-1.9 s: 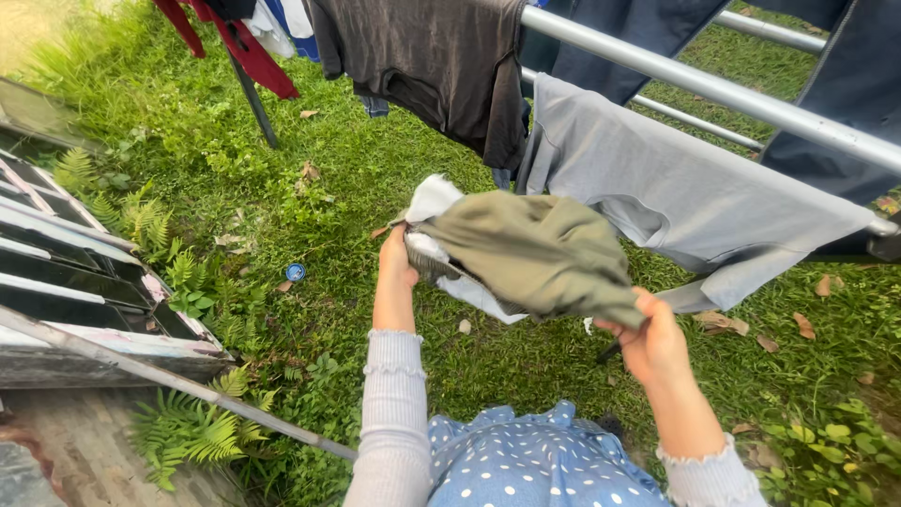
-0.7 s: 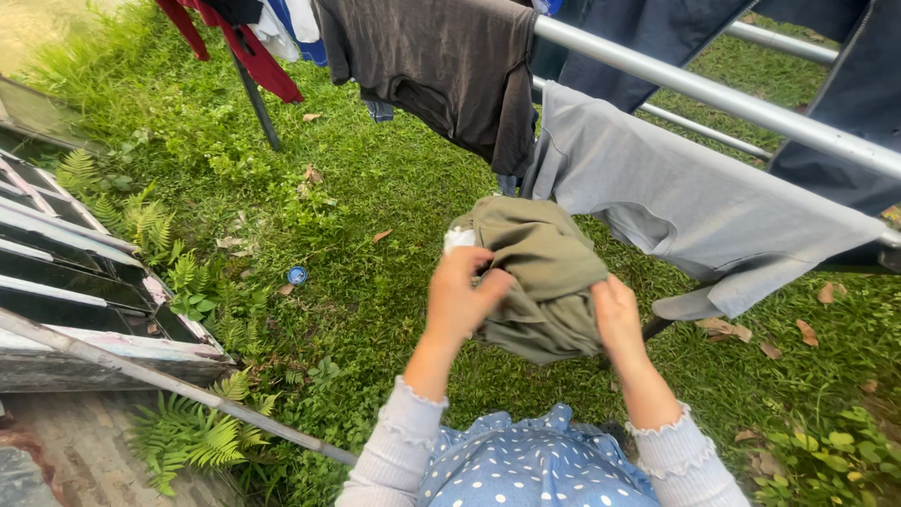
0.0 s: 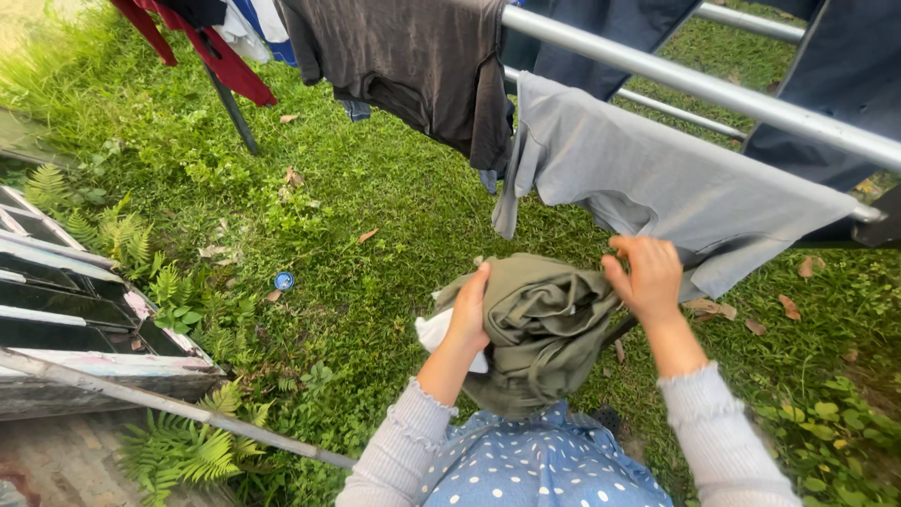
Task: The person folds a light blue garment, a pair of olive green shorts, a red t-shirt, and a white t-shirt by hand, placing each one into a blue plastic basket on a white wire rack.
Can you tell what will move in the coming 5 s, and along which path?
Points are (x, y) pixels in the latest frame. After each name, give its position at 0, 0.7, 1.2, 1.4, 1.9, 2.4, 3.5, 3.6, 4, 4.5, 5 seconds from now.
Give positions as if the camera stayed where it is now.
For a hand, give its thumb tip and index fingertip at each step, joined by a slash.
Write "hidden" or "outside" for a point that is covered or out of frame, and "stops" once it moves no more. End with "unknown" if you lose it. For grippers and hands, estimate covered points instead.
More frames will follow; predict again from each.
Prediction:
olive green shorts: (542, 327) (531, 293) (504, 289) (505, 272) (587, 250) (516, 315) (557, 312) (555, 326) (551, 316) (499, 309) (520, 315)
left hand: (487, 269)/(514, 270) (522, 296)/(498, 245) (466, 209)/(485, 193) (497, 198)/(488, 171) (461, 272)/(466, 267) (512, 266)/(521, 261) (550, 323)/(551, 310) (522, 303)/(495, 272) (481, 259)/(478, 257) (396, 237)/(396, 240) (518, 290)/(508, 264)
right hand: (594, 262)/(609, 250) (546, 257)/(540, 262) (526, 316)/(525, 258) (534, 261)/(535, 247) (658, 234)/(647, 230) (540, 310)/(535, 312) (547, 292)/(541, 277) (559, 319)/(552, 302) (538, 304)/(529, 285) (559, 333)/(543, 308) (519, 255)/(530, 240)

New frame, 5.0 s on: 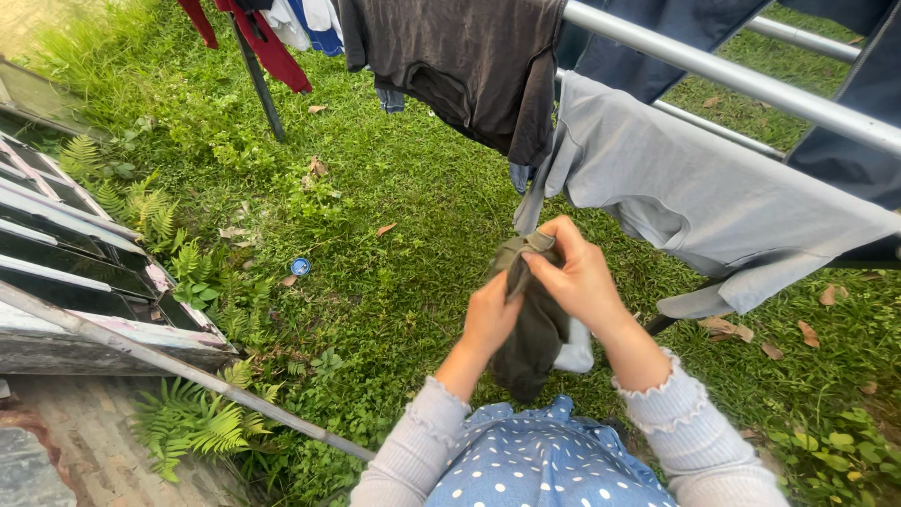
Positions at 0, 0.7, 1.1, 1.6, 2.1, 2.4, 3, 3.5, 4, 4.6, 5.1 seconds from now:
olive green shorts: (531, 317) (500, 234) (494, 221) (471, 293) (484, 310) (493, 314) (439, 295) (487, 342) (454, 298) (464, 250) (397, 258)
left hand: (527, 292)/(518, 266) (446, 174)/(477, 169) (449, 190)/(446, 176) (457, 293)/(455, 278) (469, 291)/(470, 271) (478, 284)/(476, 275) (460, 294)/(442, 258) (452, 289)/(466, 281) (432, 253)/(449, 255) (426, 215)/(438, 202) (415, 221)/(441, 216)
right hand: (531, 256)/(542, 241) (552, 298)/(552, 265) (507, 265)/(503, 255) (503, 246)/(487, 233) (480, 293)/(466, 280) (491, 287)/(484, 284) (513, 276)/(500, 267) (489, 306)/(487, 294) (468, 272)/(461, 268) (464, 212)/(468, 206) (408, 257)/(412, 201)

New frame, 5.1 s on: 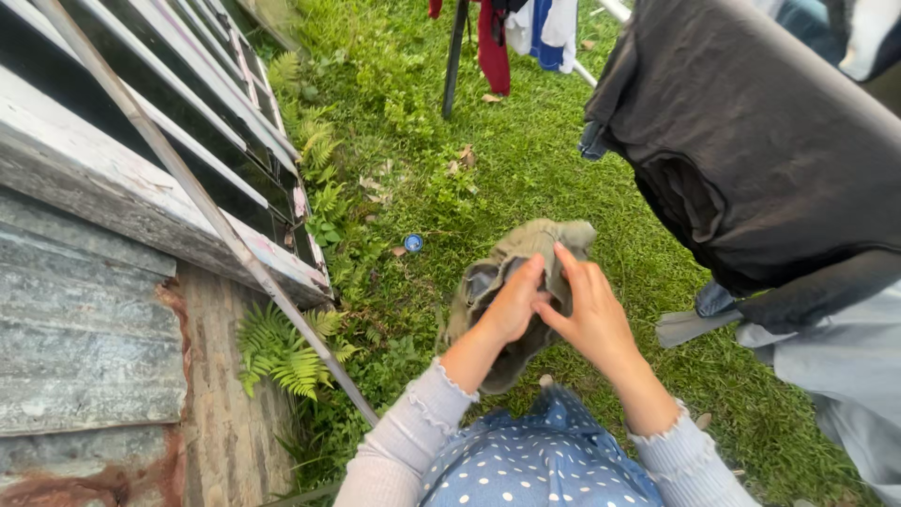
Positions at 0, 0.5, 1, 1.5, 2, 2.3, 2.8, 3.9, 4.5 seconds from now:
olive green shorts: (510, 296) (530, 316) outside outside outside outside (509, 301) (413, 167) (505, 130)
left hand: (533, 254)/(557, 250) (525, 371)/(492, 372) outside outside outside outside/(443, 488) (471, 334)/(467, 295) (335, 131)/(380, 138) (468, 78)/(487, 109)
right hand: (533, 305)/(552, 245) (608, 249)/(611, 241) (619, 455)/(589, 412) outside outside outside (537, 299)/(503, 286) (495, 196)/(457, 206) (543, 208)/(542, 204)

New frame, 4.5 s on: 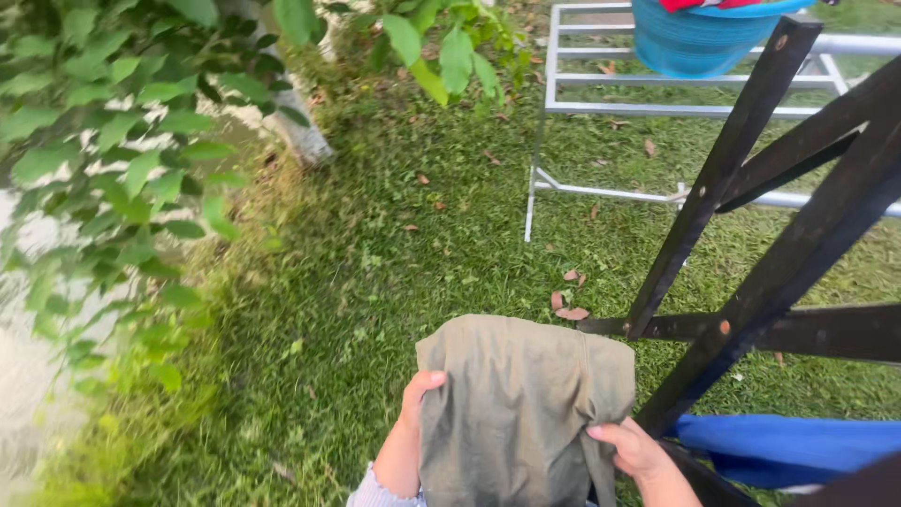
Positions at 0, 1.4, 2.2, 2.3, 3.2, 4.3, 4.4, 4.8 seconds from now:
olive green shorts: (521, 408) outside (819, 37) (834, 31) outside hidden hidden hidden
left hand: (435, 378)/(473, 384) (643, 30)/(640, 1) (789, 85)/(829, 35) (797, 80)/(834, 33) (611, 261)/(662, 264) outside outside outside
right hand: (595, 429)/(575, 403) outside (755, 122)/(747, 91) (765, 109)/(756, 78) (612, 278)/(624, 272) outside outside outside

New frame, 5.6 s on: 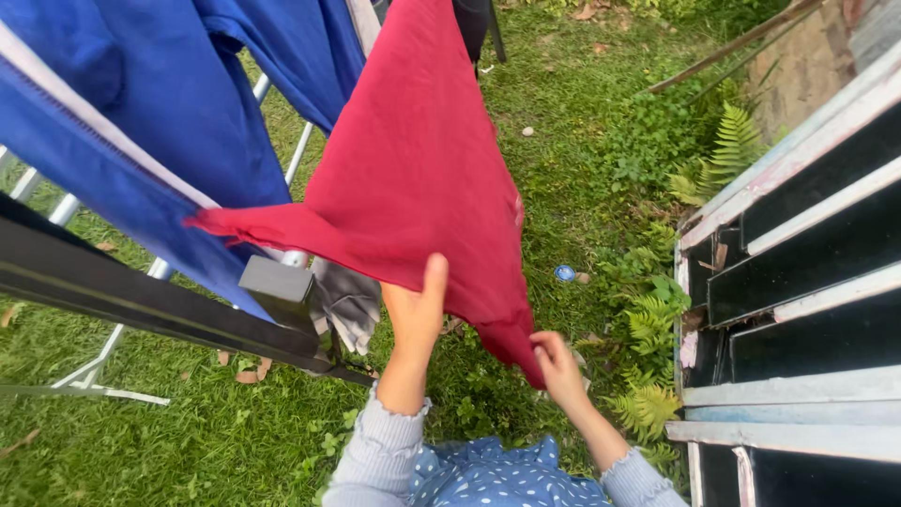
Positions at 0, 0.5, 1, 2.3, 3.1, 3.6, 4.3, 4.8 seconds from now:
red t-shirt: (422, 190) (549, 348) (531, 375) (385, 387) (354, 372) (301, 423) (296, 426) (313, 420)
left hand: (446, 269)/(412, 242) (522, 422)/(552, 397) (511, 327)/(523, 318) outside (265, 465)/(273, 450) outside outside outside
right hand: (537, 347)/(531, 338) (530, 359)/(524, 338) (526, 395)/(515, 364) (377, 277)/(360, 281) (200, 340)/(210, 328) outside (226, 419)/(226, 419) (126, 502)/outside

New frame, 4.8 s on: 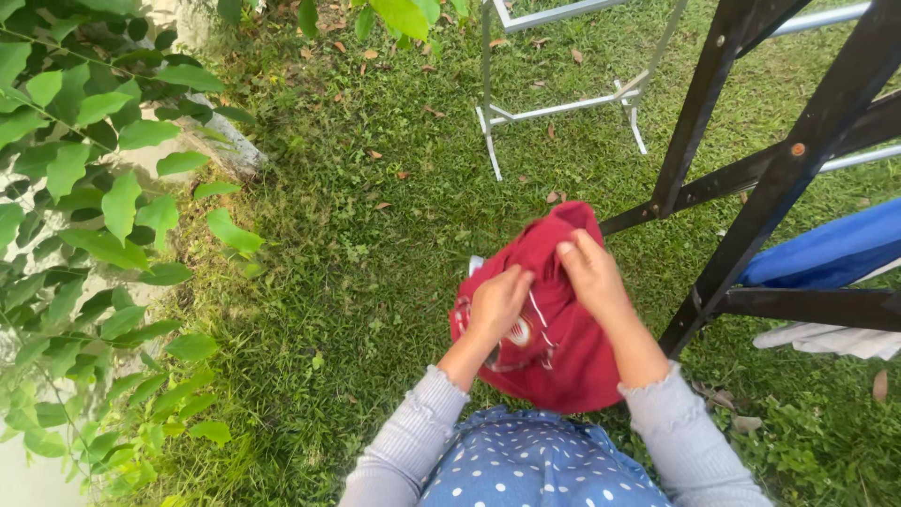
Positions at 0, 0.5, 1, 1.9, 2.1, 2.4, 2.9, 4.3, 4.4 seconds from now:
red t-shirt: (549, 317) (522, 323) (482, 320) (548, 291) (558, 300) (531, 335) (548, 314) (561, 366) (553, 365)
left hand: (532, 273)/(523, 277) (447, 237)/(460, 247) (428, 235)/(435, 246) (569, 292)/(552, 254) (532, 266)/(551, 255) (508, 245)/(540, 240) (529, 279)/(541, 270) (551, 316)/(556, 310) (540, 315)/(543, 307)
right hand: (561, 253)/(548, 254) (586, 340)/(582, 323) (546, 283)/(532, 276) (596, 248)/(577, 233) (609, 250)/(594, 236) (563, 290)/(562, 266) (596, 274)/(595, 276) (530, 353)/(525, 341) (528, 347)/(524, 336)

